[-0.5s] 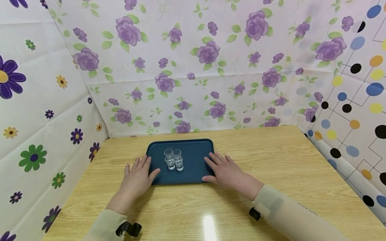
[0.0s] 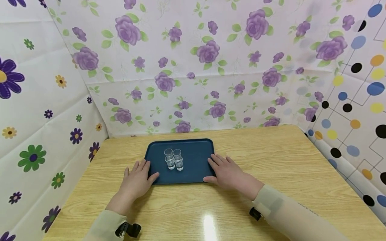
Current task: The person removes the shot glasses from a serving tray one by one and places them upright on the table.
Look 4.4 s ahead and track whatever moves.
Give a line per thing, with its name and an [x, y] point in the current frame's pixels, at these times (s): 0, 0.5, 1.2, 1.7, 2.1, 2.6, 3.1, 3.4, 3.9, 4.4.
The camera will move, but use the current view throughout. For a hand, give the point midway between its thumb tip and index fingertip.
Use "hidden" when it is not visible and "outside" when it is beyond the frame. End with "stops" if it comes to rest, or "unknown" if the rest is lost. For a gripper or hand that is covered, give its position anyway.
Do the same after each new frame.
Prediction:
dark blue serving tray: [180, 161] [180, 161] [190, 160] [197, 159] stops
clear shot glass: [179, 164] [179, 164] [189, 162] [198, 161] [200, 161] stops
clear shot glass: [177, 154] [177, 154] [187, 152] [195, 152] stops
clear shot glass: [171, 163] [171, 163] [180, 161] [189, 160] stops
clear shot glass: [168, 153] [168, 153] [178, 152] [186, 152] stops
right hand: [204, 168] [205, 167] [215, 165] unknown

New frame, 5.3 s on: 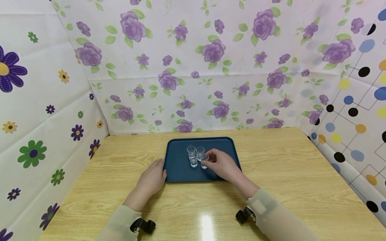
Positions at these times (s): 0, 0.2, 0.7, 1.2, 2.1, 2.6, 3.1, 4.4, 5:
clear shot glass: [204, 161] [207, 160] [219, 155] [236, 150] [254, 147] [257, 147] [257, 147] hidden [256, 146]
right hand: [201, 159] [204, 158] [216, 154] [232, 146] [251, 143] [254, 143] [253, 143] [248, 133] [223, 138]

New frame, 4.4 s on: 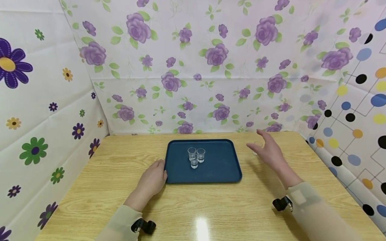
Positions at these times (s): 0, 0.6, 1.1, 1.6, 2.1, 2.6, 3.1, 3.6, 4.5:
clear shot glass: [201, 155] [201, 155] [201, 155] [201, 155] [201, 155] [201, 155] [208, 155] [216, 158] [246, 159]
right hand: [248, 136] [224, 140] [208, 144] [200, 149] [198, 151] [197, 153] [203, 152] [211, 156] [239, 156]

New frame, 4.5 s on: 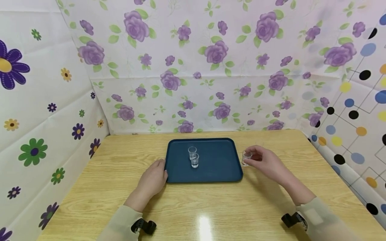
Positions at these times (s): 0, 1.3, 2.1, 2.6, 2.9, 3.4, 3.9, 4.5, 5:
clear shot glass: [247, 158] [273, 148] [267, 147] stops
right hand: [240, 155] [266, 144] [262, 143] [263, 139] [260, 137] [246, 135] [231, 136] [214, 144] [202, 151]

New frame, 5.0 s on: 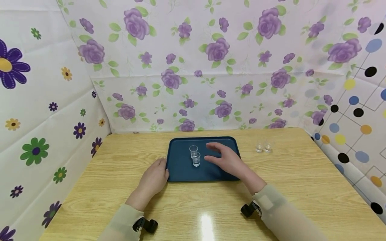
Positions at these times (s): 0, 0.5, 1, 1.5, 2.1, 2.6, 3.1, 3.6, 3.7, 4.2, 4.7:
clear shot glass: [196, 159] [196, 159] [196, 160] [197, 160] [199, 159] [205, 157] [221, 155] [238, 154] [242, 155] [256, 155] [265, 154]
right hand: [203, 150] [196, 155] [193, 156] [194, 157] [196, 157] [202, 156] [218, 153] [235, 151] [239, 151] [252, 150] [261, 149]

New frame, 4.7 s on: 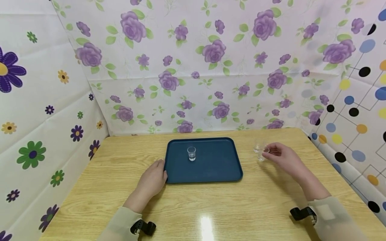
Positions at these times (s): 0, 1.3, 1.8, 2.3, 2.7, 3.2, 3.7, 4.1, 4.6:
right hand: [259, 150] [259, 155] [259, 153] [259, 143] [240, 139] [215, 143] [199, 146] [192, 149] [188, 150]

